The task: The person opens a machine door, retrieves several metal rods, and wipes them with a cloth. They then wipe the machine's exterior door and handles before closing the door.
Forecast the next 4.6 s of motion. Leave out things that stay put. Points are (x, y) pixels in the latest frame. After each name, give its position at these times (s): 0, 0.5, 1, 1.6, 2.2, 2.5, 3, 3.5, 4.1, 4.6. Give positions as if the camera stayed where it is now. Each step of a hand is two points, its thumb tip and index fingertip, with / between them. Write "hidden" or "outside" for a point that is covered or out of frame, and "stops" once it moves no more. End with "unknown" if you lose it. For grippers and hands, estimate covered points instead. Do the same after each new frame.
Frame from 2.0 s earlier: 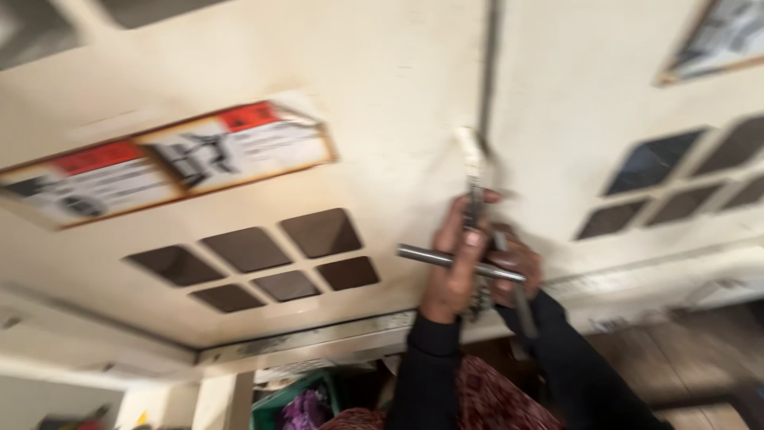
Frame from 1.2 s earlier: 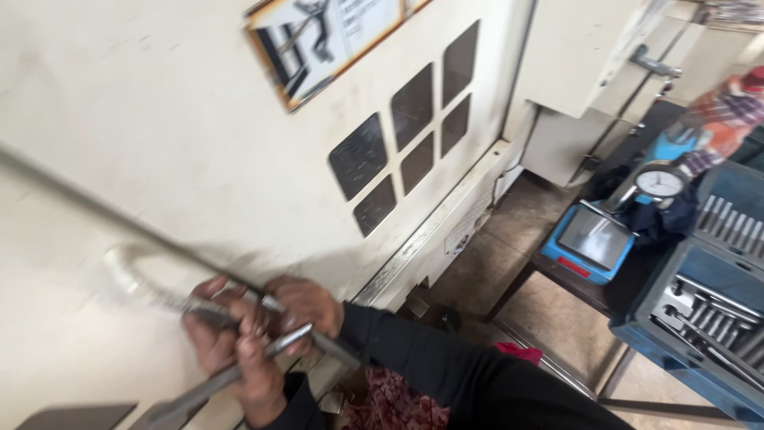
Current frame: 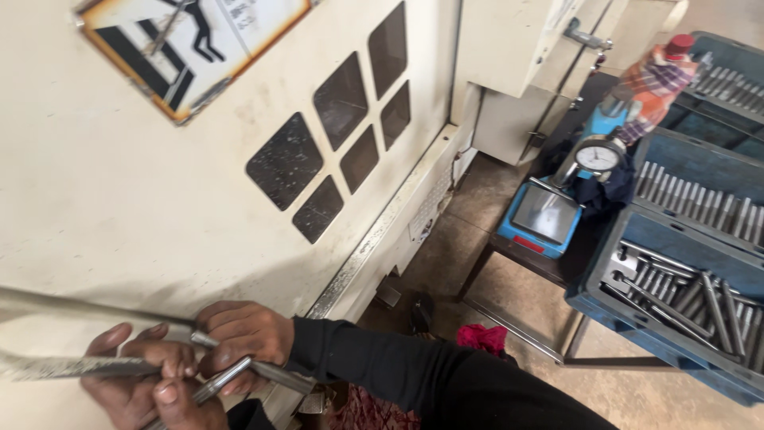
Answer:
steel rod with machined tip: (201, 394) (210, 388) (213, 384) (210, 383) (210, 381) (215, 378) (211, 385) (211, 394) (214, 393) outside
steel rod with machined tip: (253, 364) (245, 371) (239, 374) (234, 375) (240, 371) (240, 370) (244, 369) (248, 370) (251, 369) (263, 367)
left hand: (155, 370)/(122, 339) (107, 322)/(167, 350) (133, 308)/(174, 343) (128, 316)/(179, 330) (137, 307)/(186, 328) (151, 304)/(183, 317) (169, 362)/(133, 340) (169, 366)/(151, 357) (164, 361)/(118, 351) (186, 364)/(128, 335)
right hand: (217, 397)/(213, 368) (209, 393)/(207, 368) (205, 382)/(197, 368) (200, 379)/(191, 367) (205, 385)/(201, 365) (207, 382)/(199, 363) (212, 399)/(207, 370) (215, 401)/(206, 373) (218, 402)/(212, 375) (230, 405)/(221, 374)

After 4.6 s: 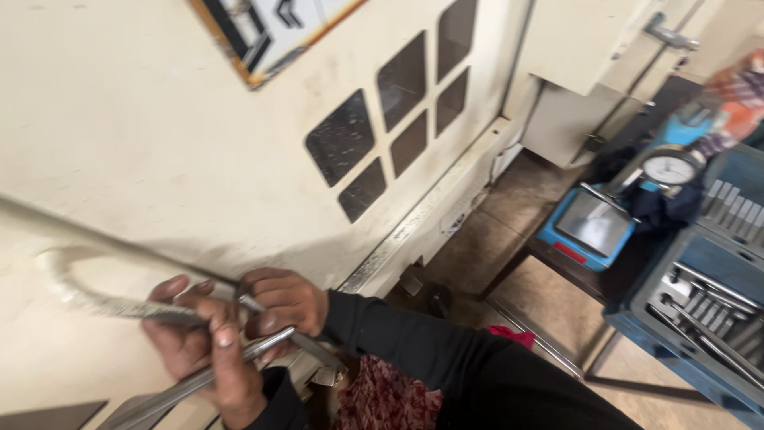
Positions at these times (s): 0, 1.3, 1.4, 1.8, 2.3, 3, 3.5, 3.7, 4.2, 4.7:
left hand: (226, 320)/(177, 286) (227, 319)/(187, 279) (229, 323)/(187, 280) (231, 320)/(192, 290) (220, 325)/(177, 294) (212, 325)/(162, 304) (213, 322)/(165, 302) (218, 323)/(170, 303) (227, 321)/(185, 294) (235, 314)/(197, 286)
right hand: (260, 364)/(253, 334) (263, 359)/(251, 328) (266, 358)/(253, 329) (265, 363)/(254, 338) (255, 367)/(254, 342) (250, 376)/(245, 347) (251, 376)/(244, 348) (258, 374)/(246, 348) (257, 372)/(251, 346) (250, 358)/(261, 335)

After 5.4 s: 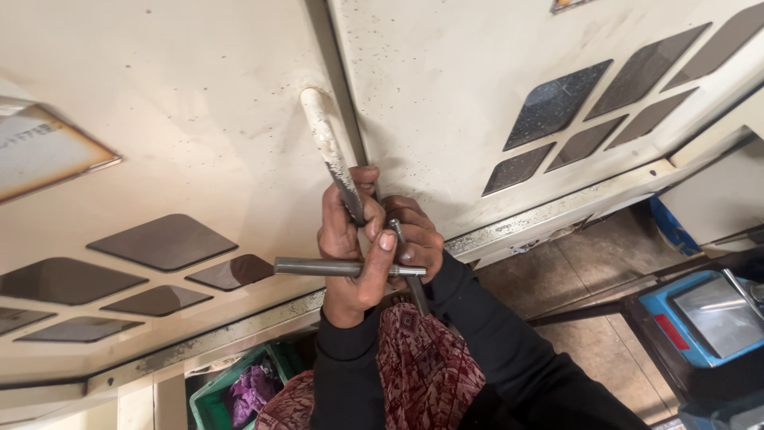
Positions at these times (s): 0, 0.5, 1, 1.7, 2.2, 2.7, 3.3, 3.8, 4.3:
cream sliding door with long handle and two warning labels: (167, 185) (167, 185) (167, 185) (167, 185) (167, 185) (152, 176) (142, 178) (131, 180) (127, 183)
cream sliding door with speckled windows and latch: (525, 84) (525, 84) (525, 84) (525, 84) (525, 84) (525, 84) (542, 56) (552, 44) (573, 35)
steel rod with machined tip: (349, 269) (348, 266) (349, 265) (349, 265) (343, 265) (345, 261) (353, 251) stops
steel rod with machined tip: (411, 270) (408, 270) (407, 267) (406, 268) (407, 264) (407, 265) (419, 251) (428, 250) (442, 245)
left hand: (388, 229)/(367, 177) (389, 224)/(364, 169) (391, 226)/(359, 169) (391, 225)/(362, 170) (386, 242)/(371, 166) (382, 244)/(373, 164) (385, 221)/(365, 158) (381, 230)/(365, 157) (382, 221)/(365, 156)
right hand: (374, 268)/(381, 252) (377, 267)/(379, 248) (366, 253)/(380, 246) (370, 260)/(386, 247) (379, 249)/(378, 243) (377, 265)/(379, 243) (389, 238)/(388, 226) (394, 233)/(397, 231) (407, 226)/(408, 227)

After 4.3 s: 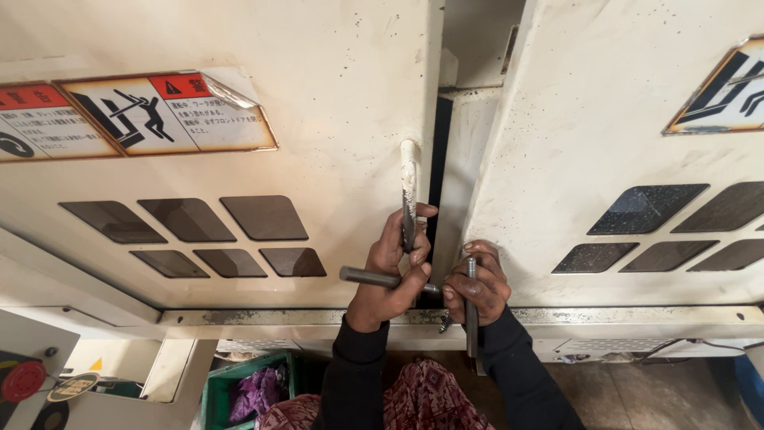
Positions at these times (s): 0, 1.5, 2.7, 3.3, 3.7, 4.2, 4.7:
cream sliding door with long handle and two warning labels: (245, 173) (272, 189) (269, 193) stops
cream sliding door with speckled windows and latch: (633, 161) (596, 199) (575, 205) (564, 204) stops
steel rod with machined tip: (389, 281) (411, 283) stops
steel rod with machined tip: (472, 307) (517, 301) (513, 300) stops
left hand: (426, 264)/(430, 206) (436, 250)/(431, 195) (432, 251)/(425, 192) stops
right hand: (446, 279)/(446, 280) (492, 280)/(498, 275) (491, 275)/(495, 276) stops

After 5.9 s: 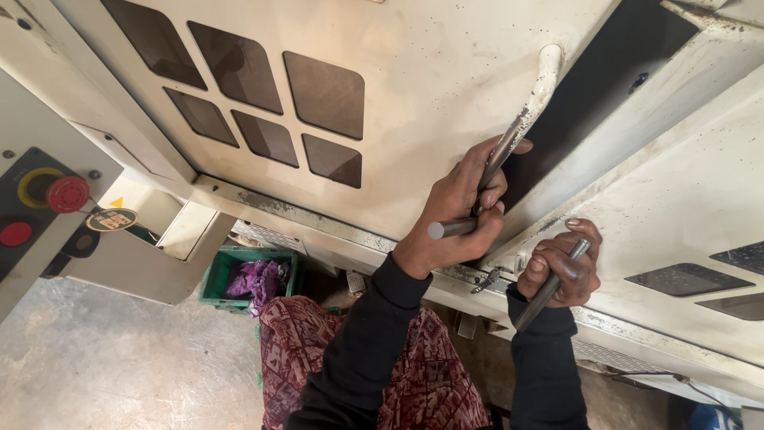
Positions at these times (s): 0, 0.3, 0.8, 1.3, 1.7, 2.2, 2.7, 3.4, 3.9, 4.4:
cream sliding door with long handle and two warning labels: (331, 81) (332, 83) (335, 83) (332, 84) (325, 84) (283, 82) (184, 57) (160, 30) stops
cream sliding door with speckled windows and latch: (692, 210) (692, 210) (695, 211) (696, 212) (692, 210) (697, 202) outside hidden hidden hidden
steel rod with machined tip: (456, 227) (456, 227) (459, 228) (458, 229) (456, 226) (381, 183) (244, 142) (359, 132) (372, 103) (340, 218)
steel rod with machined tip: (553, 285) (552, 287) (553, 286) (554, 288) (546, 282) (572, 269) outside (434, 255) (438, 236) (384, 122)
shiny steel rod: hidden hidden hidden hidden hidden hidden (355, 41) (355, 41) (344, 52) (347, 215)
left hand: (492, 206)/(516, 134) (492, 209)/(514, 133) (495, 208)/(517, 133) (494, 209)/(518, 134) (492, 208)/(518, 133) (417, 172)/(431, 122) (272, 119)/(257, 94) (354, 138)/(359, 111) (374, 78)/(371, 83) (340, 230)/(343, 205)
right hand: (544, 252)/(542, 252) (544, 254)/(543, 253) (544, 255)/(544, 254) (544, 255)/(545, 254) (538, 246)/(539, 247) (569, 234)/(574, 244) outside (432, 252)/(433, 236) (444, 245)/(445, 244) (388, 115)/(426, 95)

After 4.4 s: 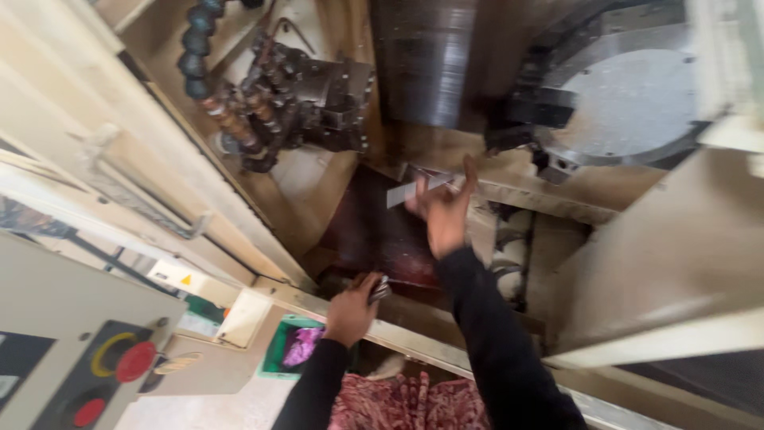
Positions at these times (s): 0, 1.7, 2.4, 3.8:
steel rod with machined tip: (377, 288) (393, 291) (361, 269) (702, 410)
shiny steel rod: (382, 294) (383, 295) (357, 281) outside
left hand: (378, 301)/(381, 274) (387, 307)/(388, 272) (367, 266)/(368, 257) outside

